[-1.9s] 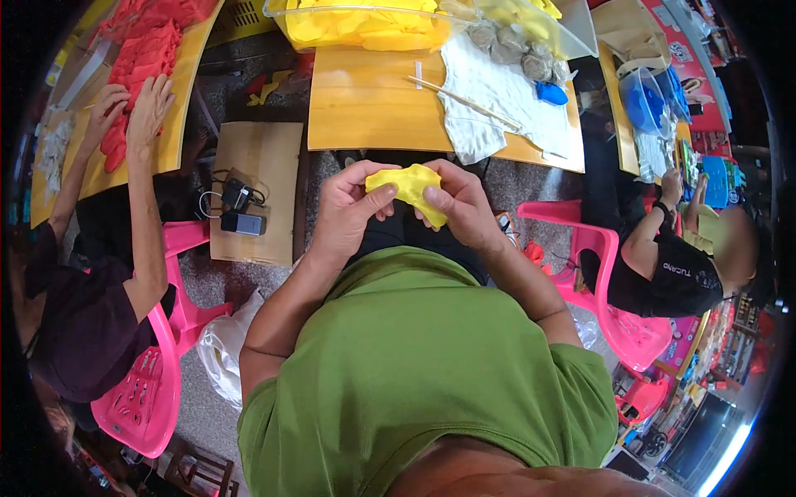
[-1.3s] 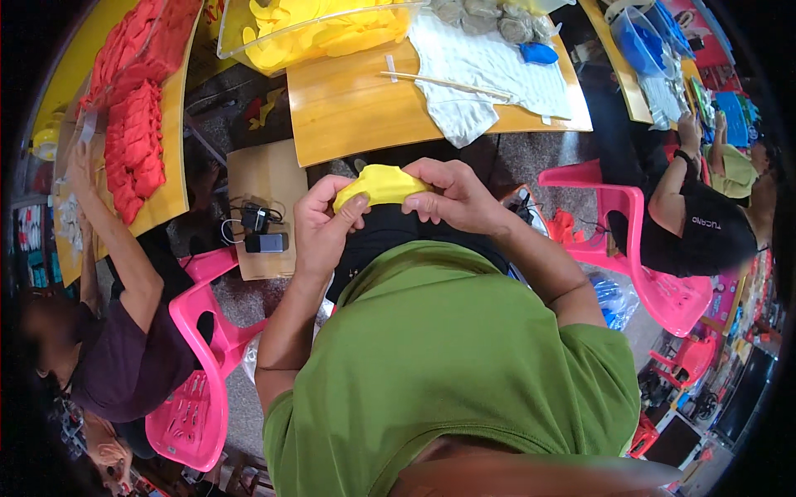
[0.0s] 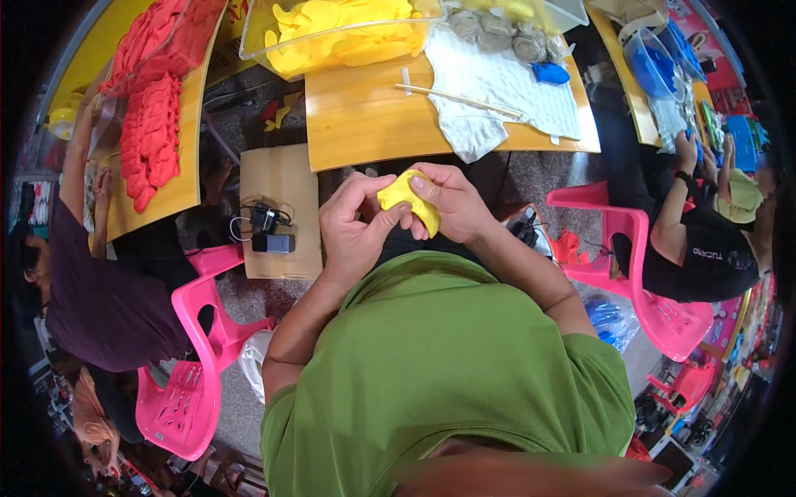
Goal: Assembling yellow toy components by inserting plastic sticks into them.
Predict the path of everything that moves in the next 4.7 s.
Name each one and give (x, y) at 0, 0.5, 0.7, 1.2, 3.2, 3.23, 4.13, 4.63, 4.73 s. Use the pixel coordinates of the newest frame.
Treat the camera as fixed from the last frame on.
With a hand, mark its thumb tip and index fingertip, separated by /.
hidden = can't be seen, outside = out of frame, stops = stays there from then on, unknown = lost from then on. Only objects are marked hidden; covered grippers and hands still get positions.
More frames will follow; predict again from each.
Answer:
yellow fabric toy piece: (408, 196) (413, 185) (401, 188) (409, 170) (415, 180) (417, 179) hidden hidden hidden
left hand: (399, 208)/(388, 178) (384, 197)/(380, 198) (368, 191)/(371, 195) (377, 161)/(378, 161) (407, 186)/(407, 168) (409, 184)/(408, 167) (360, 130)/(346, 109) (366, 132)/(351, 112) (369, 133)/(352, 112)
right hand: (414, 177)/(400, 195) (421, 175)/(409, 178) (411, 184)/(402, 178) (419, 166)/(409, 161) (431, 185)/(423, 181) (430, 184)/(420, 180) outside outside (347, 0)/outside

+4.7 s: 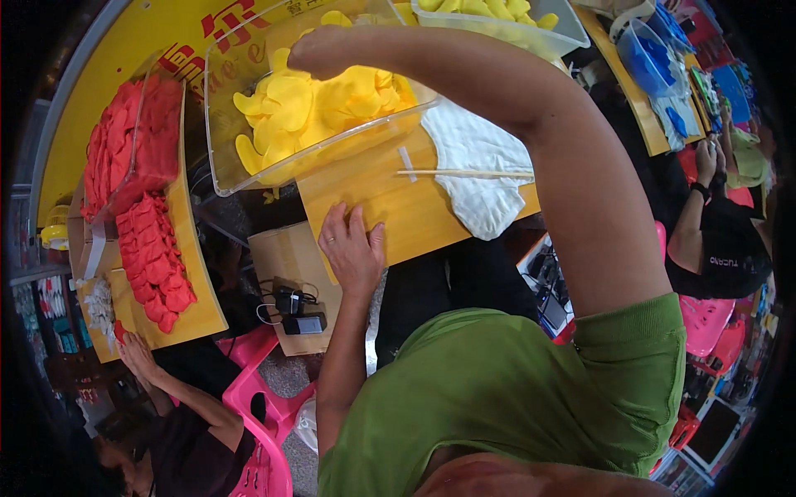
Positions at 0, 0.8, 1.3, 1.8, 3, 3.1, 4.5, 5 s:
yellow fabric toy piece: hidden (275, 68) (366, 137) (445, 279) (471, 268) (469, 268) (464, 273) (467, 287)
left hand: (379, 227)/(356, 208) (383, 226)/(359, 208) (365, 235)/(352, 223) (445, 277)/(432, 284) (469, 264)/(474, 252) (467, 263)/(471, 253) (457, 281)/(454, 263) (446, 290)/(447, 296)
right hand: (314, 71)/(306, 68) (295, 75)/(295, 73) (384, 144)/(396, 148) (451, 285)/(453, 277) (482, 295)/(492, 291) (482, 291)/(493, 288) (473, 273)/(479, 269) (480, 271)/(486, 266)

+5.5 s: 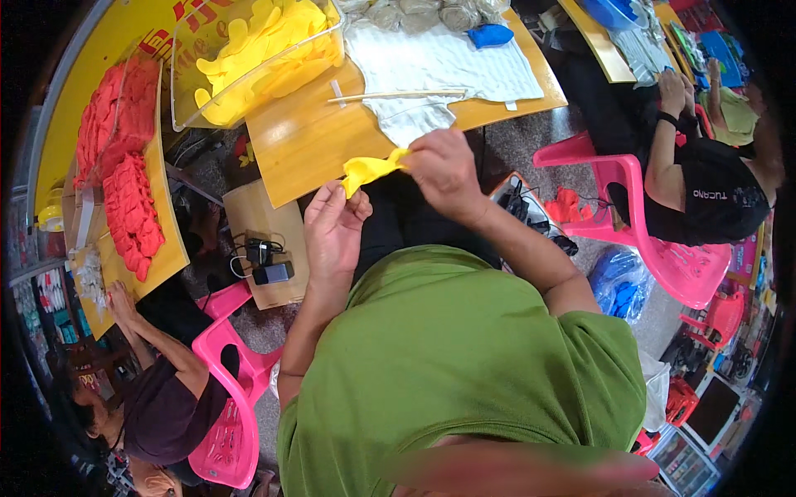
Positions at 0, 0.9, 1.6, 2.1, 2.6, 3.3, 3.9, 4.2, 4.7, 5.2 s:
yellow fabric toy piece: (371, 169) (378, 198) (363, 175) (365, 172) (370, 178) (376, 185) (384, 203) (369, 187) (375, 191) (375, 194)
left hand: (338, 187)/(348, 186) (367, 201)/(369, 180) (365, 186)/(358, 184) (370, 182)/(363, 181) (360, 188)/(359, 179) (375, 187)/(371, 178) (369, 188)/(385, 181) (368, 186)/(376, 177) (361, 183)/(373, 165) (362, 204)/(357, 189)
right hand: (412, 167)/(411, 162) (395, 181)/(392, 176) (379, 188)/(378, 178) (388, 184)/(387, 175) (385, 194)/(386, 185) (393, 183)/(396, 176) (387, 184)/(389, 179) (390, 201)/(394, 193) (384, 210)/(386, 187) (397, 186)/(398, 193)

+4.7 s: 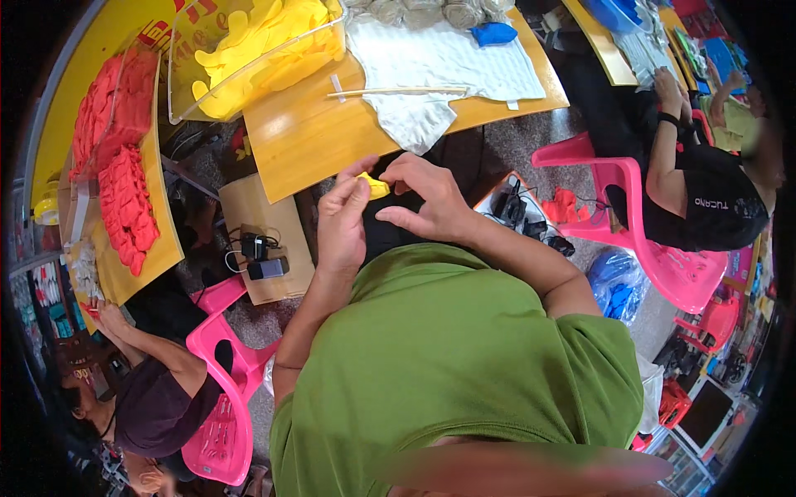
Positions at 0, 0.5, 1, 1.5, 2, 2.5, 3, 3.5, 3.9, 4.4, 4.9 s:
yellow fabric toy piece: (373, 186) (374, 190) (377, 188) (381, 176) (375, 192) (351, 150) (347, 149) (349, 160) (348, 161) (343, 162) (314, 163)
left hand: (359, 178)/(372, 160) (360, 199)/(355, 184) (355, 184)/(362, 177) (371, 197)/(371, 186) (353, 190)/(368, 194) (316, 156)/(322, 154) (333, 145)/(325, 135) (336, 159)/(323, 146) (336, 162)/(317, 147) (339, 158)/(330, 147) (303, 154)/(302, 146)
right hand: (382, 206)/(385, 183) (396, 182)/(397, 190) (396, 177)/(402, 185) (404, 149)/(402, 164) (396, 161)/(395, 174) (378, 170)/(373, 175) (372, 155)/(377, 135) (364, 152)/(371, 150) (371, 143)/(372, 148) (366, 138)/(369, 144) (396, 85)/(400, 83)

